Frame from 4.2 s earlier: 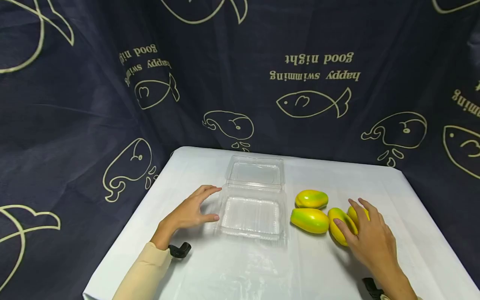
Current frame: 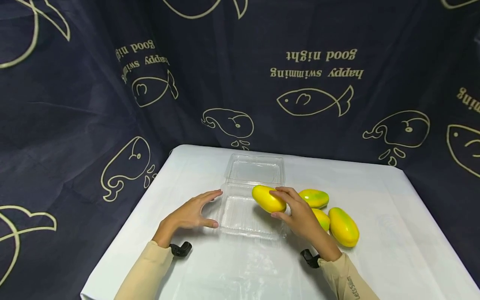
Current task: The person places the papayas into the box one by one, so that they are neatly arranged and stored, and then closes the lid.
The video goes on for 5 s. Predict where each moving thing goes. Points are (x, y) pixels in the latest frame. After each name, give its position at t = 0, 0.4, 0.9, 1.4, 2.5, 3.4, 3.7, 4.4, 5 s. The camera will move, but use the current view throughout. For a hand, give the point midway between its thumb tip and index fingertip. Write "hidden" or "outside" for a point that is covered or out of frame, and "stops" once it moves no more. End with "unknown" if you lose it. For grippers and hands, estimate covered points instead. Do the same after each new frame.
yellow papaya: (269, 199) (253, 211) (241, 217) (235, 219) stops
right hand: (272, 204) (255, 215) (244, 219) (240, 220) (248, 209) (292, 195) (311, 194) (339, 201) (352, 216)

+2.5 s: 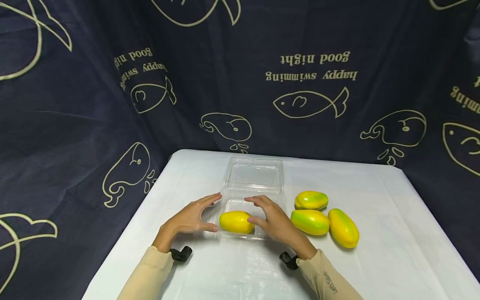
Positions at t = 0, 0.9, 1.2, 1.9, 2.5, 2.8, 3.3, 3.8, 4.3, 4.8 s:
yellow papaya with green streak: (343, 228) (343, 228) (343, 228) (343, 228) (343, 228) (343, 228) (342, 228) (341, 228) (345, 224) (331, 206)
right hand: (246, 211) (289, 197) (308, 195) (336, 202) (350, 216) (348, 225) (345, 230) (343, 231) (348, 227) (336, 211)

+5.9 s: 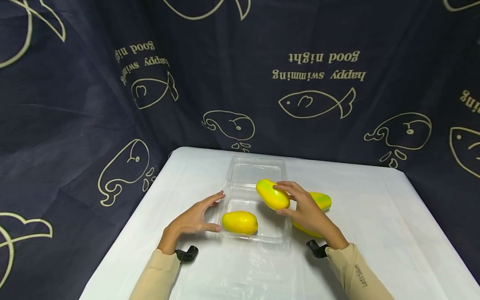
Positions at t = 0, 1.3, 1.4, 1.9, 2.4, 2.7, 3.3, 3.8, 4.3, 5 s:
yellow papaya with green streak: (273, 195) (253, 204) (252, 204) (250, 205) stops
right hand: (276, 200) (256, 205) (256, 205) (254, 206) (252, 205) (253, 205) (265, 203) (282, 206) (290, 214) (307, 220)

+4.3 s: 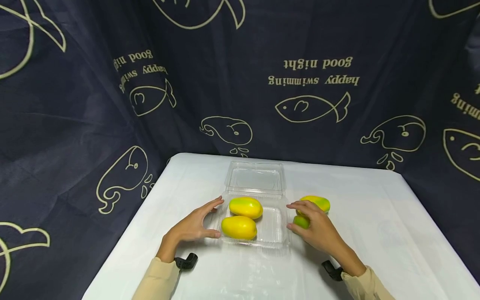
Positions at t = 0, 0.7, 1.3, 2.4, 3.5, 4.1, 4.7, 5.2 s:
yellow-green papaya: (303, 223) (303, 223) (310, 224) (310, 221) (288, 203) (271, 200) stops
right hand: (289, 217) (306, 223) (310, 226) (312, 223) (290, 205) (273, 202) (268, 203) (270, 205)

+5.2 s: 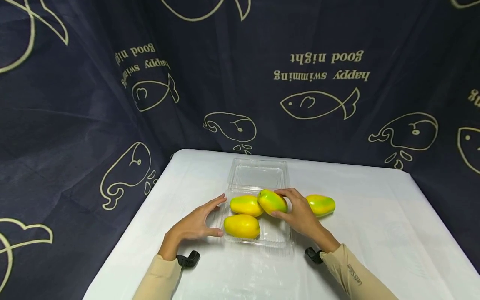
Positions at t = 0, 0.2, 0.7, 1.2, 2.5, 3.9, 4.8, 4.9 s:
yellow-green papaya: (272, 203) (272, 203) (269, 205) (269, 206) (274, 215) stops
right hand: (274, 204) (273, 205) (272, 205) (272, 204) (294, 201) (315, 207) stops

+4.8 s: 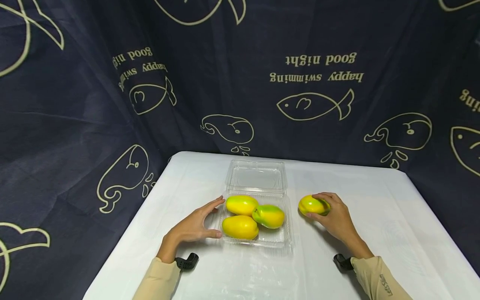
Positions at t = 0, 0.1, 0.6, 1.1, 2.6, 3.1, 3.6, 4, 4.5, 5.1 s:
yellow papaya with green patch: (313, 206) (313, 206) (310, 204) (306, 205) (270, 230) (271, 224) stops
right hand: (312, 207) (312, 207) (310, 205) (305, 205) (267, 230) (269, 227) (267, 226) (267, 226) (268, 227) (276, 204)

